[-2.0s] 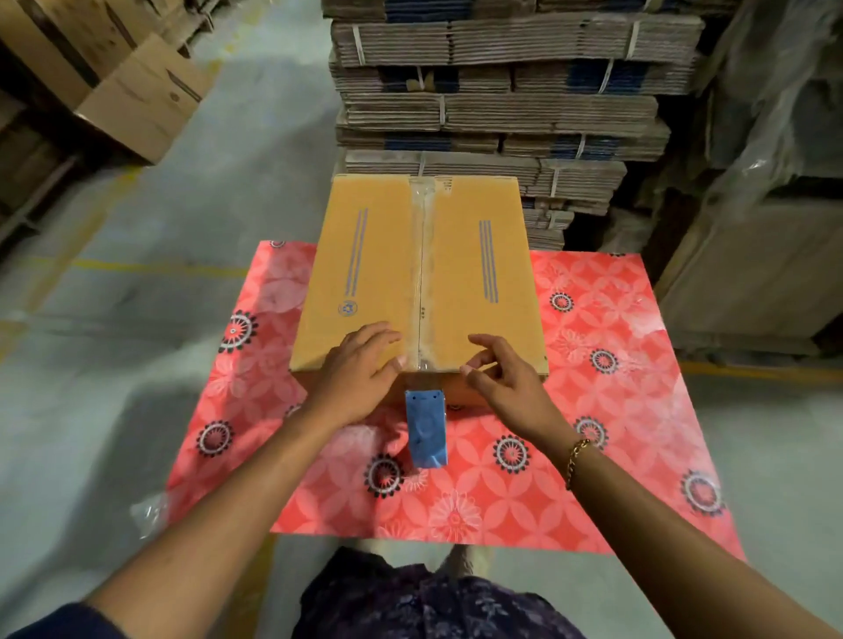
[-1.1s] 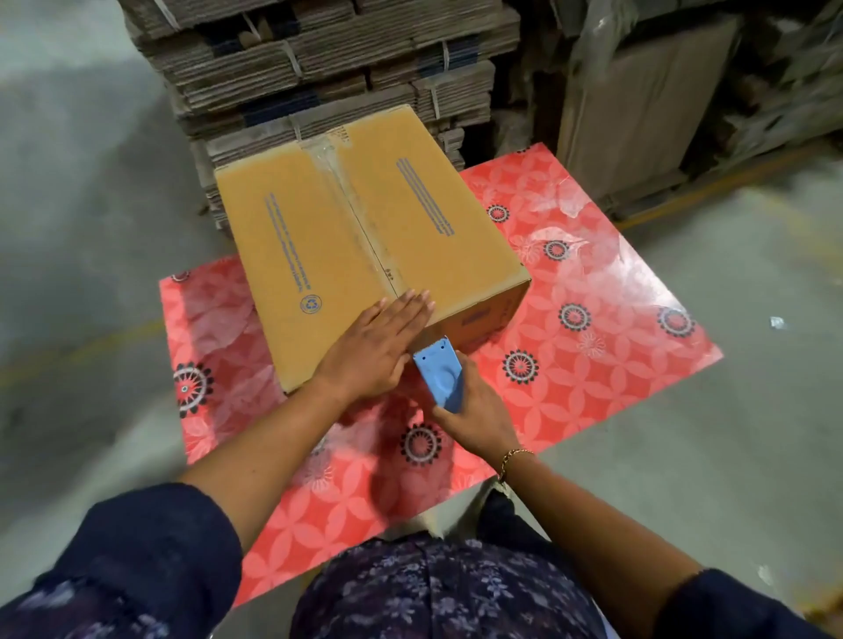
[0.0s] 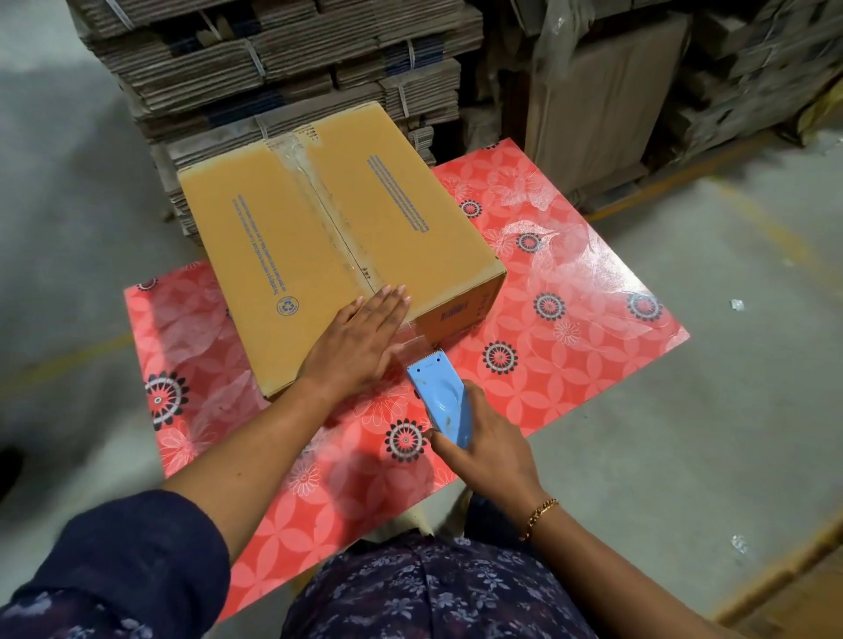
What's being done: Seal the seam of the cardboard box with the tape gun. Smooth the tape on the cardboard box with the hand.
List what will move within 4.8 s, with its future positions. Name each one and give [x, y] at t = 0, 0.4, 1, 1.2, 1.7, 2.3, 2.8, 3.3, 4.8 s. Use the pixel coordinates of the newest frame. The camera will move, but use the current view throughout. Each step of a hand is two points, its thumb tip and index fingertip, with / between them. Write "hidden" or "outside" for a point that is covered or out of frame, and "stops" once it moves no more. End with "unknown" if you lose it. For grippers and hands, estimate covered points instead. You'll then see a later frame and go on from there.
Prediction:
blue tape gun with tape roll: [444, 399] [447, 386] [461, 425] [435, 415] [432, 420] [438, 424] stops
left hand: [392, 342]/[400, 295] [393, 336]/[399, 295] [394, 336]/[400, 295] [387, 339]/[399, 295] [398, 340]/[400, 294] [393, 343]/[399, 294] [407, 335]/[405, 294] [393, 337]/[403, 297] [383, 294]/[389, 261]
right hand: [434, 428]/[459, 385] [428, 396]/[463, 383] [446, 431]/[459, 413] [447, 437]/[427, 390] [464, 439]/[422, 407] [422, 343]/[421, 342] [417, 338]/[418, 342] [410, 331]/[418, 340] [452, 311]/[438, 317]

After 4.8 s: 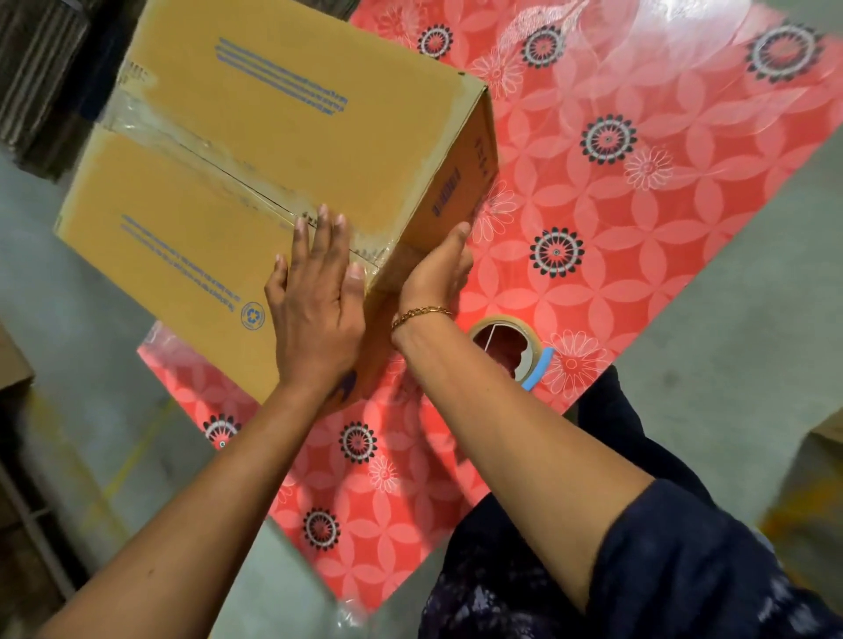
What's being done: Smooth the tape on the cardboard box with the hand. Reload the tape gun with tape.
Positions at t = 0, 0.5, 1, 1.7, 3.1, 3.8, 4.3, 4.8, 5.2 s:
yellow-brown cardboard box: [279, 178] [279, 178] [279, 178] [265, 196] [163, 330] stops
blue tape gun with tape roll: [507, 360] [507, 360] [507, 360] [507, 360] [503, 359] [373, 214] outside outside [43, 209]
left hand: [350, 264]/[338, 211] [352, 266]/[339, 216] [351, 268]/[334, 217] [264, 378]/[262, 377] [372, 421]/[370, 398] [324, 259]/[470, 165] outside/[40, 45] outside outside/[96, 165]
right hand: [462, 227]/[451, 237] [462, 218]/[451, 235] [492, 153]/[484, 169] [396, 119]/[401, 108] [510, 358]/[538, 332] [315, 103]/[249, 91] [280, 151]/[177, 48] [95, 257]/[97, 239] [127, 293]/[184, 292]

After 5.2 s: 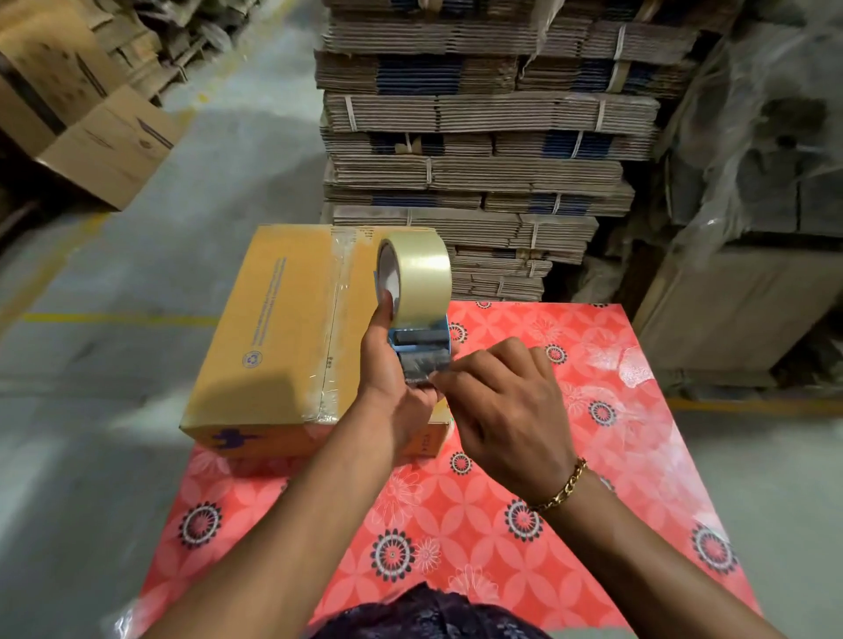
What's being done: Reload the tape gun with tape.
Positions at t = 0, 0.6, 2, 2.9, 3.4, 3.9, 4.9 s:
blue tape gun with tape roll: [416, 304] [414, 352] [420, 374] stops
left hand: [402, 288]/[447, 315] [406, 353]/[420, 362] [405, 442]/[407, 440] [414, 446]/[409, 443] [416, 437]/[408, 440] [423, 436]/[409, 440] [406, 428]/[399, 414]
right hand: [450, 377]/[442, 381] [449, 431]/[448, 434] [442, 454]/[437, 449] [446, 443]/[444, 439] [449, 438]/[446, 439] [448, 438]/[445, 433] [434, 425]/[433, 444]

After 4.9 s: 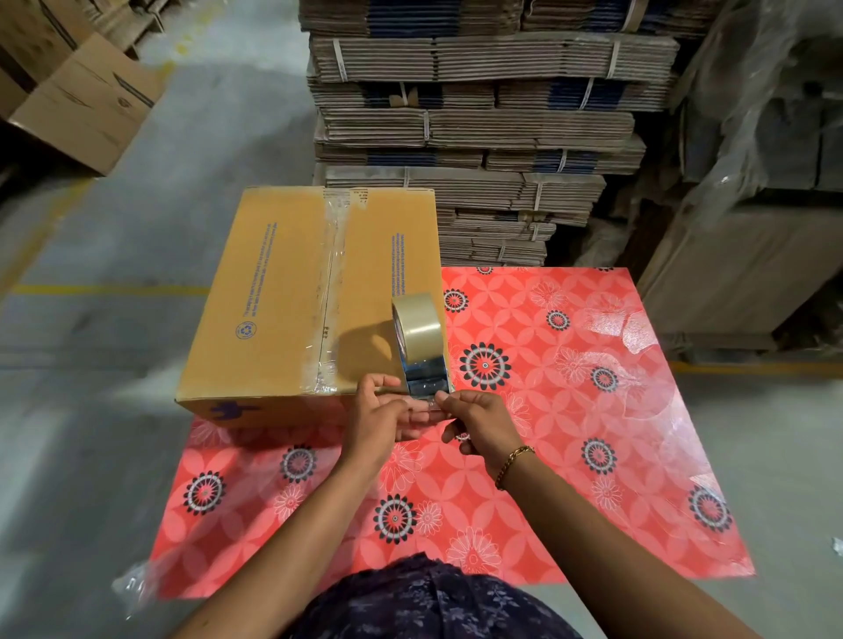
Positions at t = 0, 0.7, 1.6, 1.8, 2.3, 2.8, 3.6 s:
blue tape gun with tape roll: [420, 344] [420, 344] [420, 346] [426, 345] [568, 360] [609, 365] [600, 369]
left hand: [406, 398]/[399, 385] [424, 408]/[405, 393] [399, 346]/[423, 347] [419, 342]/[441, 338] [563, 358]/[584, 360] [627, 346]/[616, 366] [573, 388]/[546, 368]
right hand: [435, 395]/[434, 413] [444, 408]/[440, 415] [442, 337]/[428, 327] [443, 349]/[427, 336] [580, 365]/[566, 356] [618, 375]/[605, 371] [618, 384]/[622, 372]

